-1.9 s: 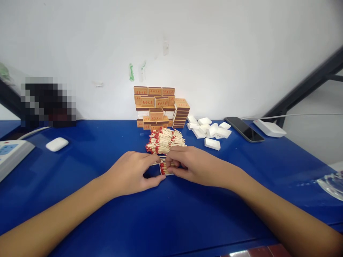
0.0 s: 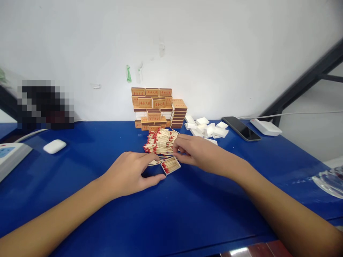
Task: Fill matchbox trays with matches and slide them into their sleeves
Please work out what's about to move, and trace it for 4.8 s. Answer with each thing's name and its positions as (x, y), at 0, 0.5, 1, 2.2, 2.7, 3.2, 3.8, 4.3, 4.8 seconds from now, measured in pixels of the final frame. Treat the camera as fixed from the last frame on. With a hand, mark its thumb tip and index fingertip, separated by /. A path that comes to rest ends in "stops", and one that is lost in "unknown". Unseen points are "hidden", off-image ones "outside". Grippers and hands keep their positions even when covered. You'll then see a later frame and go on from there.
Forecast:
white tray full of matches: (170, 166) (170, 166) (170, 168) (188, 150) (188, 149) (189, 141) (171, 147) (168, 149) (167, 152)
orange printed matchbox sleeve: (179, 103) (179, 103) (179, 103) (179, 101) (179, 102) (167, 119) (149, 148) (151, 150) (153, 152)
left hand: (163, 174)/(159, 163) (163, 172)/(160, 161) (163, 172)/(160, 161) (178, 111)/(170, 104) (176, 114)/(173, 103) (164, 128)/(161, 115) (149, 160)/(148, 143) (151, 161)/(150, 144) (153, 163)/(151, 146)
right hand: (176, 154)/(178, 156) (175, 162)/(176, 161) (181, 174)/(178, 163) (196, 159)/(194, 149) (195, 158)/(194, 147) (195, 150)/(196, 141) (177, 155)/(177, 144) (175, 158)/(175, 146) (173, 161)/(172, 147)

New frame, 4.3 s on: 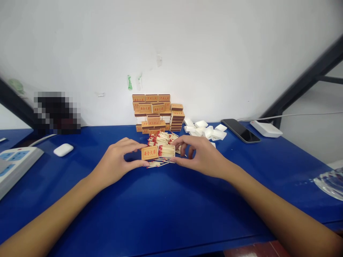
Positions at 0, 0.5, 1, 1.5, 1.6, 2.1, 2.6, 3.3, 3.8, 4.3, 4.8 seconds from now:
orange printed matchbox sleeve: (150, 153) (152, 154) (157, 157) (155, 152) (155, 153) (147, 146) (122, 140) (124, 128) (131, 123) stops
left hand: (150, 163)/(149, 147) (152, 165)/(151, 149) (157, 171)/(157, 151) (154, 165)/(153, 147) (155, 165)/(152, 147) (146, 156)/(143, 141) (124, 144)/(121, 136) (127, 131)/(124, 128) (132, 127)/(129, 121) (130, 139)/(128, 136) (142, 152)/(141, 150)
right hand: (172, 160)/(173, 149) (171, 163)/(170, 150) (165, 168)/(162, 152) (161, 167)/(161, 146) (159, 171)/(160, 150) (161, 167)/(166, 146) (173, 148)/(180, 151) (173, 146)/(177, 147) (173, 146)/(177, 149) (192, 133)/(190, 135) (205, 129)/(212, 123)

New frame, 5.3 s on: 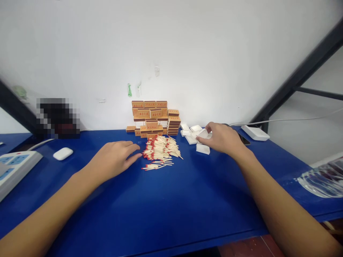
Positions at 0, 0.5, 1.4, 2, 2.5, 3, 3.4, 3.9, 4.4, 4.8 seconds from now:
white matchbox tray: (205, 136) (169, 176) (167, 179) (167, 179) (165, 184) (165, 182) stops
small bunch of red-tipped matches: hidden hidden (165, 163) (167, 162) (170, 163) (174, 165) (164, 174) (164, 180) stops
left hand: (140, 154)/(139, 151) (164, 197)/(156, 178) (161, 186)/(156, 174) (162, 187)/(166, 167) (161, 192)/(159, 176) (161, 190)/(158, 180) stops
right hand: (199, 137)/(207, 132) (162, 175)/(168, 161) (171, 164)/(175, 166) (172, 165)/(175, 166) (175, 164)/(179, 166) (177, 166)/(181, 169) (169, 178)/(172, 178) (173, 184)/(173, 184) (168, 184)/(170, 183) (168, 182)/(170, 183)

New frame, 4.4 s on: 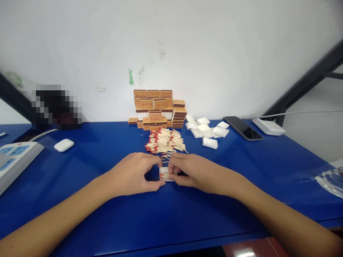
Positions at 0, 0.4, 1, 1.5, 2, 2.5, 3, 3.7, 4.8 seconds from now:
white matchbox tray: (168, 174) (168, 174) (167, 174) (168, 175) (158, 176) (149, 177) (159, 174) (162, 171) (163, 171)
small bunch of red-tipped matches: (167, 176) (167, 177) (167, 179) (168, 179) (158, 180) (149, 181) (159, 177) (162, 175) (163, 175)
small bunch of red-tipped matches: hidden hidden hidden hidden (159, 160) (152, 162) (171, 161) (173, 161) (175, 159)
left hand: (164, 181)/(157, 174) (163, 182)/(158, 174) (163, 182)/(157, 175) (163, 183)/(158, 175) (153, 187)/(146, 177) (143, 189)/(138, 177) (154, 183)/(150, 174) (157, 179)/(153, 170) (158, 178)/(154, 170)
right hand: (172, 178)/(174, 177) (172, 176)/(173, 177) (167, 177)/(170, 180) (169, 177)/(171, 181) (173, 161)/(172, 162) (154, 163)/(156, 162) (172, 162)/(177, 162) (181, 160)/(181, 162) (181, 161)/(182, 161)

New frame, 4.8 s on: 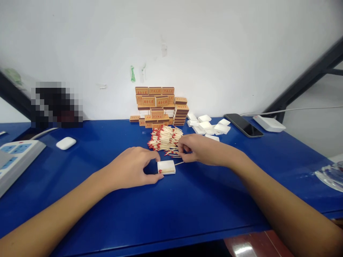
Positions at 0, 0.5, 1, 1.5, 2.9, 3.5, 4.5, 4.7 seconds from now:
small bunch of red-tipped matches: (177, 156) (168, 167) (166, 169) (166, 170) (166, 172) (167, 168) hidden hidden
small bunch of red-tipped matches: hidden hidden hidden hidden (176, 156) (173, 159) (165, 167) (166, 167)
right hand: (184, 158)/(185, 157) (178, 168)/(176, 168) (170, 169)/(171, 169) (166, 168)/(171, 168) (183, 156)/(184, 157) (175, 159)/(178, 160) (166, 166)/(168, 170) (173, 163)/(173, 165)

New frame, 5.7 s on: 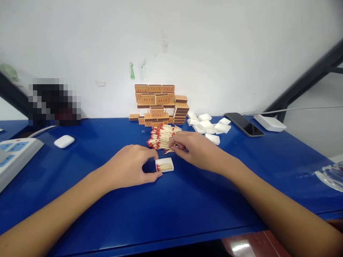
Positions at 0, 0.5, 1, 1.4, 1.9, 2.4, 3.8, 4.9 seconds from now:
small bunch of red-tipped matches: (170, 151) (171, 152) (172, 153) (173, 153) (174, 152) (174, 153) (172, 153) (165, 163)
right hand: (174, 149)/(174, 153) (174, 151)/(175, 153) (181, 150)/(182, 153) (181, 151)/(183, 154) (179, 150)/(183, 153) (180, 150)/(182, 153) (174, 153)/(178, 155) (175, 160)/(171, 163)

